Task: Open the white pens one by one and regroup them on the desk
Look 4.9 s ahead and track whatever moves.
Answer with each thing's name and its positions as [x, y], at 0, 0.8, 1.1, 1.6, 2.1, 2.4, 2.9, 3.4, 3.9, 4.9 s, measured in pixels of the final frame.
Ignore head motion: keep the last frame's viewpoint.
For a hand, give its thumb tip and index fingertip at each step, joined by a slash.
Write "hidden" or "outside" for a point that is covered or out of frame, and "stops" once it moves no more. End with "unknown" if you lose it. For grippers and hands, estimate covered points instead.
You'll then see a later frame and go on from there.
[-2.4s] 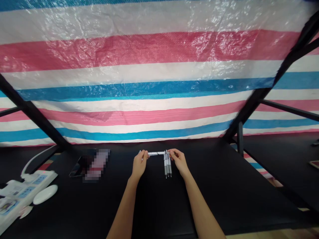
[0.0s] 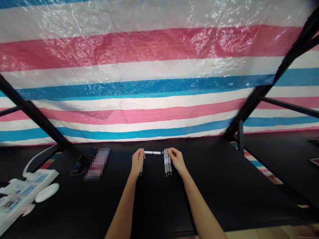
left hand: [143, 149]/[144, 157] [143, 148]/[144, 156] [144, 148]/[145, 157] [146, 150]/[147, 156] [148, 151]/[149, 151] [148, 151]/[148, 159] [148, 151]/[149, 157] [147, 150]/[147, 158] [146, 149]/[145, 158] [147, 151]/[148, 156]
right hand: [167, 149]/[165, 152] [170, 148]/[168, 150] [166, 149]/[164, 152] [168, 148]/[165, 152] [170, 147]/[170, 155] [169, 149]/[166, 151] [168, 149]/[164, 149] [166, 152]/[166, 153] [166, 152]/[166, 154] [168, 149]/[172, 162]

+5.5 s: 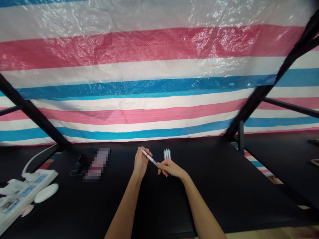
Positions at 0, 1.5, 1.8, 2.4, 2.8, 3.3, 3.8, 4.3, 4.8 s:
white pen with grey grip: [152, 160] [140, 168] [139, 166] [145, 170] [145, 169] [145, 170] [144, 164] [146, 159] [146, 165]
left hand: [141, 146]/[145, 149] [139, 149]/[138, 153] [137, 147]/[137, 152] [145, 150]/[144, 154] [145, 149]/[145, 154] [145, 150]/[144, 154] [145, 152]/[144, 146] [149, 157]/[150, 147] [146, 158]/[147, 147]
right hand: [157, 163]/[159, 174] [178, 145]/[176, 153] [178, 145]/[176, 153] [177, 145]/[176, 153] [177, 145]/[176, 153] [194, 144]/[191, 155] [190, 143]/[182, 146] [175, 146]/[172, 150] [172, 149]/[170, 153]

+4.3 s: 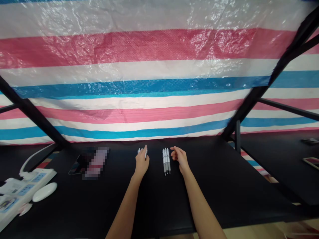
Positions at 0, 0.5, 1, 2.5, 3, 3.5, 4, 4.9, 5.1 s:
white pen with grey grip: [145, 157] [145, 164] stops
white pen with grey grip: [164, 162] [164, 162] [164, 162] [163, 160] [159, 156] [158, 151] [157, 152] [158, 151] [160, 150]
left hand: [148, 156]/[149, 146] [145, 157]/[146, 146] [143, 155]/[145, 149] [143, 154]/[145, 147] [151, 152]/[154, 149] [146, 149]/[148, 149] [144, 148]/[146, 154] [144, 148]/[147, 151] [146, 149]/[148, 149]
right hand: [174, 145]/[171, 149] [170, 147]/[169, 151] [162, 157]/[166, 161] [162, 156]/[164, 160] [159, 157]/[161, 158] [166, 151]/[165, 156] [165, 151]/[162, 152] [168, 149]/[165, 150] [169, 149]/[166, 149]

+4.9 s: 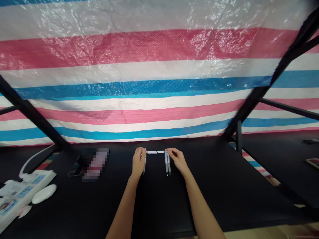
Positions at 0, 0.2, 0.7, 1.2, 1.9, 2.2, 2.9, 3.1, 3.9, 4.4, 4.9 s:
left hand: [144, 150]/[147, 152] [146, 151]/[148, 150] [147, 151]/[148, 149] [145, 150]/[147, 156] [145, 150]/[146, 156] [142, 148]/[143, 156] [137, 148]/[139, 155] [138, 148]/[139, 155] [142, 149]/[143, 157] stops

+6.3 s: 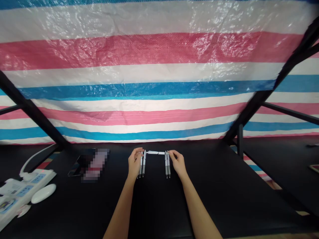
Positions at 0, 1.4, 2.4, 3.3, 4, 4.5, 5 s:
white pen with grey grip: [157, 153] [157, 153] [158, 156] [151, 171] [143, 169] stops
left hand: [142, 151]/[143, 149] [145, 151]/[145, 147] [149, 154]/[146, 148] [146, 150]/[147, 160] [143, 150]/[142, 158] stops
right hand: [170, 151]/[167, 154] [170, 151]/[167, 153] [168, 153]/[164, 152] [168, 153]/[165, 152] [177, 149]/[174, 151] stops

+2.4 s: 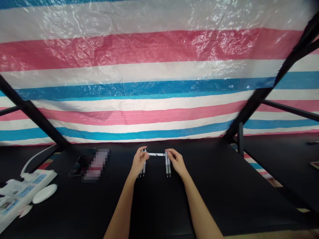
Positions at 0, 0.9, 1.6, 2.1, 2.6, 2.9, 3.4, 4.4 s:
white pen with grey grip: [158, 155] [151, 170] [144, 168] [144, 169] [143, 168] [143, 169] [146, 166] [146, 160]
left hand: [149, 153]/[147, 147] [146, 149]/[147, 159] [143, 149]/[142, 157] [144, 150]/[143, 157] [143, 149]/[143, 157] [143, 150]/[142, 157] [143, 148]/[143, 155] [146, 152]/[145, 146]
right hand: [168, 152]/[164, 151] [168, 152]/[165, 151] [177, 148]/[174, 150] stops

